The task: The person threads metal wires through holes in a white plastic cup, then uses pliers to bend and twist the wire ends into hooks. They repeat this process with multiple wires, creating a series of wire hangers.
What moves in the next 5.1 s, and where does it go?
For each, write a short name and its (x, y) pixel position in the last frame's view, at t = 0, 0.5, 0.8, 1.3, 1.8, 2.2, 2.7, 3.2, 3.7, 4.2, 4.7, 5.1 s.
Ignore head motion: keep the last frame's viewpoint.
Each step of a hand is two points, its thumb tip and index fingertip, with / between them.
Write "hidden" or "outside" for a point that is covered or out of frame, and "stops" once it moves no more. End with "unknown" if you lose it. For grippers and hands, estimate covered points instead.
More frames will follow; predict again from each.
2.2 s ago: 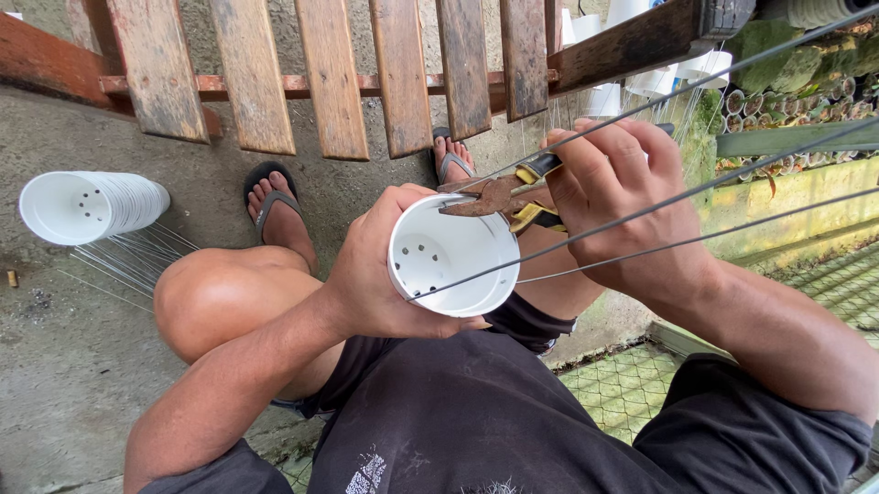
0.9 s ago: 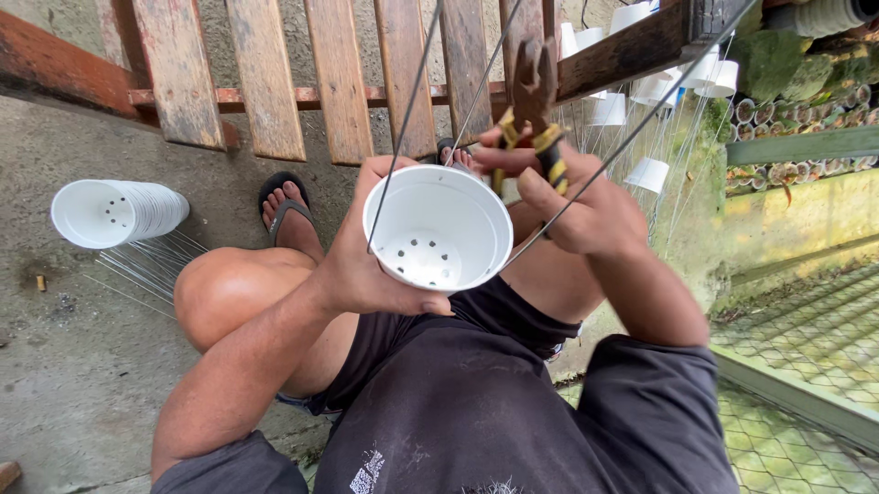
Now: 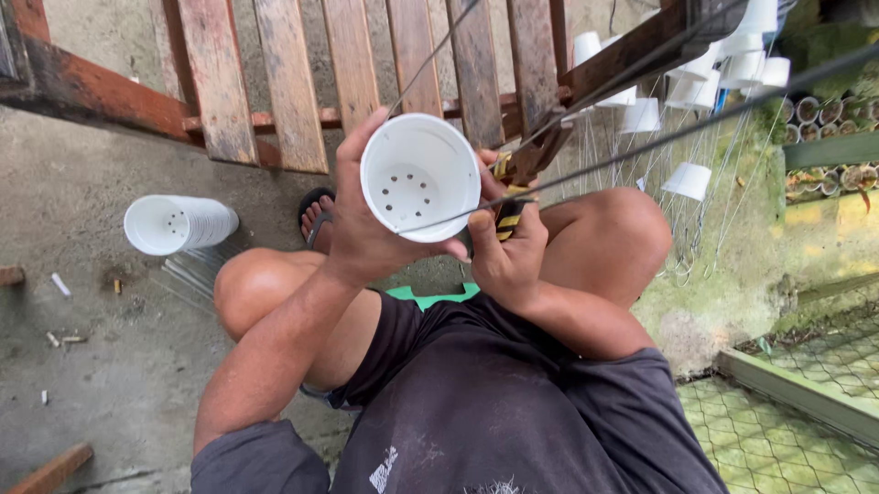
white plastic cup with three attached wires: (420, 178) (383, 156) (392, 161) (394, 161) (394, 166) (381, 174) (371, 192) (365, 198) (378, 206) stops
rusty pliers with yellow and black handles: (518, 173) (505, 144) (521, 90) (523, 92) (523, 113) (527, 99) (479, 123) (461, 134) (466, 144) (466, 141) (460, 138) (458, 137)
left hand: (467, 268)/(392, 129) (421, 214)/(384, 118) (427, 222)/(387, 121) (431, 221)/(385, 120) (431, 227)/(378, 119) (418, 234)/(363, 131) (410, 246)/(336, 134) (404, 243)/(338, 150) (414, 244)/(357, 158) stops
right hand: (474, 217)/(483, 162) (463, 182)/(461, 143) (468, 149)/(467, 128) (461, 146)/(466, 129) (465, 159)/(468, 144) (492, 135)/(487, 124) (501, 133)/(477, 117) (480, 117)/(450, 97) (485, 122)/(455, 93) (482, 115)/(457, 89) (474, 112)/(446, 85) (463, 114)/(440, 87)

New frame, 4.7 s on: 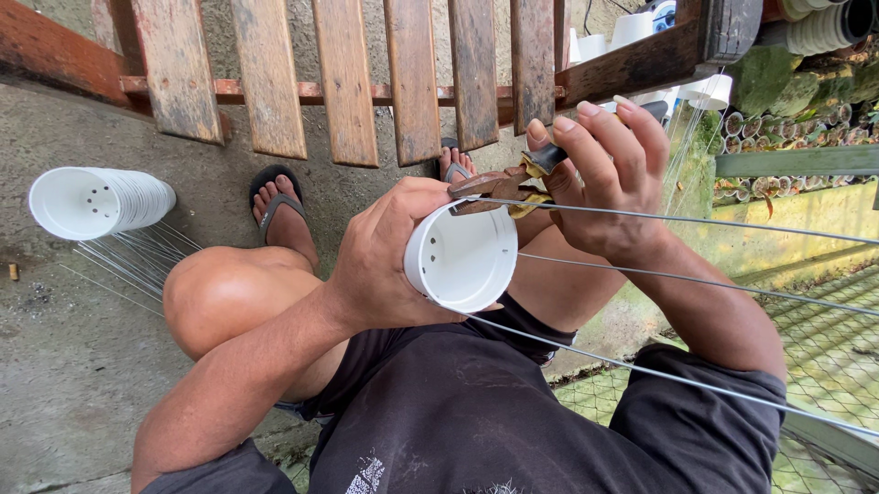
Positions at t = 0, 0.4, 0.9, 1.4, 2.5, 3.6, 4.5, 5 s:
white plastic cup with three attached wires: (460, 255) (462, 259) (465, 262) (463, 259) (463, 277) (457, 281) stops
rusty pliers with yellow and black handles: (534, 182) (535, 183) (538, 185) (534, 182) (539, 195) (535, 200) (538, 202) (542, 201)
left hand: (491, 304)/(450, 202) (492, 306)/(451, 207) (489, 306)/(447, 210) (488, 306)/(443, 210) (483, 281)/(443, 222) (474, 286)/(443, 231) (475, 291)/(441, 229) (473, 292)/(433, 228)
right hand: (549, 154)/(532, 126) (538, 155)/(527, 129) (544, 159)/(527, 135) (545, 159)/(522, 143) (532, 166)/(517, 143) (525, 180)/(515, 157) (529, 177)/(521, 157) (546, 168)/(529, 143)

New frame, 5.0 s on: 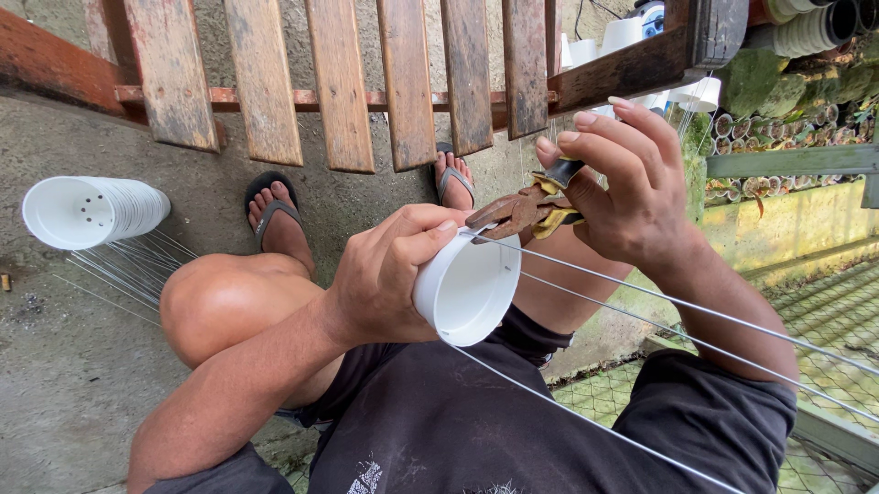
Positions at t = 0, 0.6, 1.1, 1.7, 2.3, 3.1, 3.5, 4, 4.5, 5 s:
white plastic cup with three attached wires: (467, 284) (471, 286) (466, 258) (476, 266) (479, 264) (486, 211) (460, 217) (459, 223) (482, 265) (490, 286)
rusty pliers with yellow and black handles: (551, 200) (555, 206) (586, 164) (567, 130) (568, 128) (599, 163) (581, 180) (590, 196) (580, 161) (569, 195)
left hand: (487, 293)/(450, 229) (489, 290)/(460, 235) (487, 313)/(453, 192) (468, 337)/(476, 210) (476, 336)/(478, 215) (447, 262)/(437, 148) (483, 314)/(424, 151) (499, 304)/(440, 174) (504, 299)/(464, 215) (504, 304)/(485, 230)
right hand: (553, 168)/(537, 144) (550, 166)/(549, 147) (540, 180)/(542, 146) (518, 195)/(513, 184) (527, 188)/(518, 183) (574, 203)/(531, 168) (538, 228)/(518, 189) (536, 242)/(522, 204) (540, 187)/(538, 177) (576, 165)/(556, 150)

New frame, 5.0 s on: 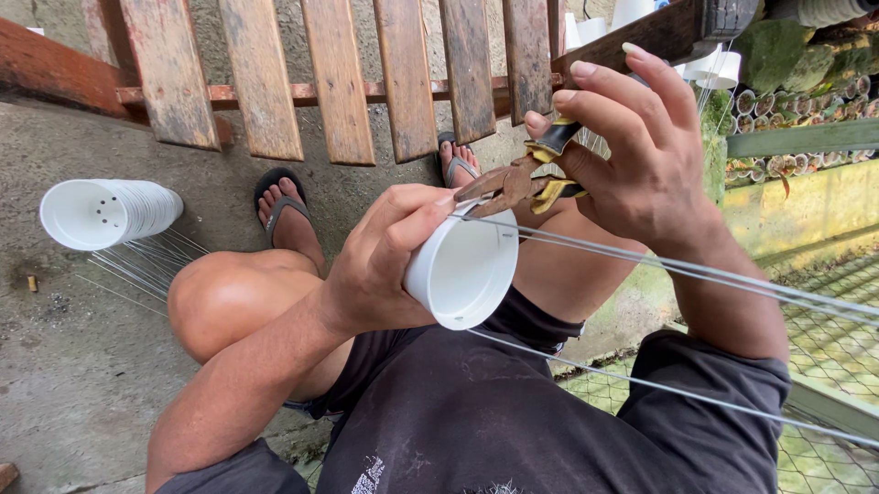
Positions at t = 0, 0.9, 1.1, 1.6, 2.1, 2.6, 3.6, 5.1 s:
white plastic cup with three attached wires: (461, 265) (466, 273) (468, 274) (471, 275) (470, 274) (471, 272) (458, 161) (438, 221)
rusty pliers with yellow and black handles: (548, 172) (553, 189) (554, 190) (554, 190) (554, 189) (556, 187) (552, 130) (568, 145)
left hand: (482, 285)/(449, 205) (484, 298)/(458, 215) (487, 304)/(463, 220) (487, 305)/(464, 220) (488, 308)/(467, 220) (486, 301)/(465, 215) (448, 240)/(403, 122) (470, 295)/(430, 162)
right hand: (555, 141)/(531, 125) (546, 140)/(545, 127) (545, 139)/(550, 123) (547, 140)/(542, 125) (547, 141)/(538, 123) (545, 139)/(534, 121) (535, 157)/(495, 120) (569, 156)/(560, 143)

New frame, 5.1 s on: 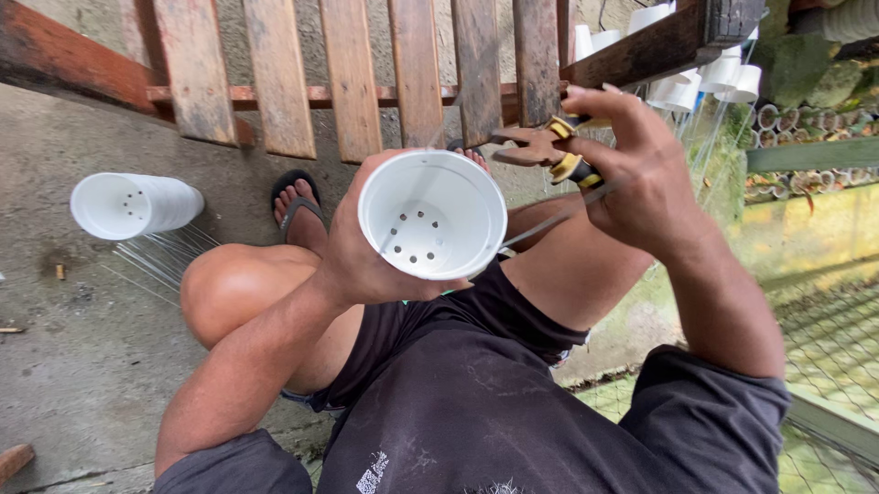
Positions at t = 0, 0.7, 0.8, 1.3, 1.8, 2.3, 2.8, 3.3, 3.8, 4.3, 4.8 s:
white plastic cup with three attached wires: (431, 215) (452, 247) (454, 255) (457, 262) (459, 264) (458, 268) (460, 274) (464, 265) (450, 241) (446, 259) (467, 151)
rusty pliers with yellow and black handles: (564, 148) (563, 181) (562, 188) (565, 205) (564, 208) (563, 211) (564, 217) (567, 197) (565, 132) (539, 83) outside
left hand: (461, 288)/(425, 158) (462, 295)/(442, 188) (466, 293)/(444, 194) (473, 289)/(450, 202) (472, 288)/(453, 204) (473, 282)/(451, 208) (472, 288)/(455, 215) (474, 284)/(454, 208) (442, 321)/(450, 185) (401, 309)/(463, 184) (469, 203)/(441, 73)
right hand: (566, 159)/(557, 147) (562, 137)/(546, 117) (566, 146)/(546, 123) (561, 162)/(551, 133) (565, 153)/(551, 124) (557, 162)/(548, 128) (565, 156)/(553, 136) (577, 153)/(559, 129) (521, 204)/(514, 179) (527, 185)/(528, 186) (542, 26)/(534, 48)

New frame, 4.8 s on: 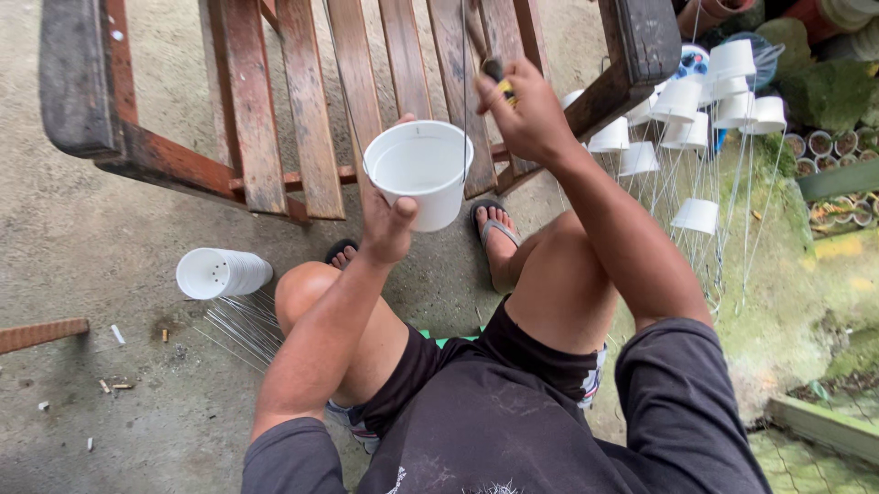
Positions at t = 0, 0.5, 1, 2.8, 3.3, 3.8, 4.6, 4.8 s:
white plastic cup with three attached wires: (419, 174) (423, 81) (424, 71) (467, 133) (453, 227) (521, 253) (537, 235) (534, 228)
rusty pliers with yellow and black handles: (494, 74) (482, 119) stops
left hand: (415, 207)/(400, 126) (464, 119)/(386, 57) (470, 106)/(385, 51) (453, 178)/(391, 75) unknown
right hand: (471, 85)/(480, 102) (451, 110)/(462, 79) (500, 38)/(493, 6) (447, 183)/(494, 89) (461, 276)/(457, 175) (551, 302)/(504, 194) (564, 290)/(508, 180) (562, 280)/(511, 170)

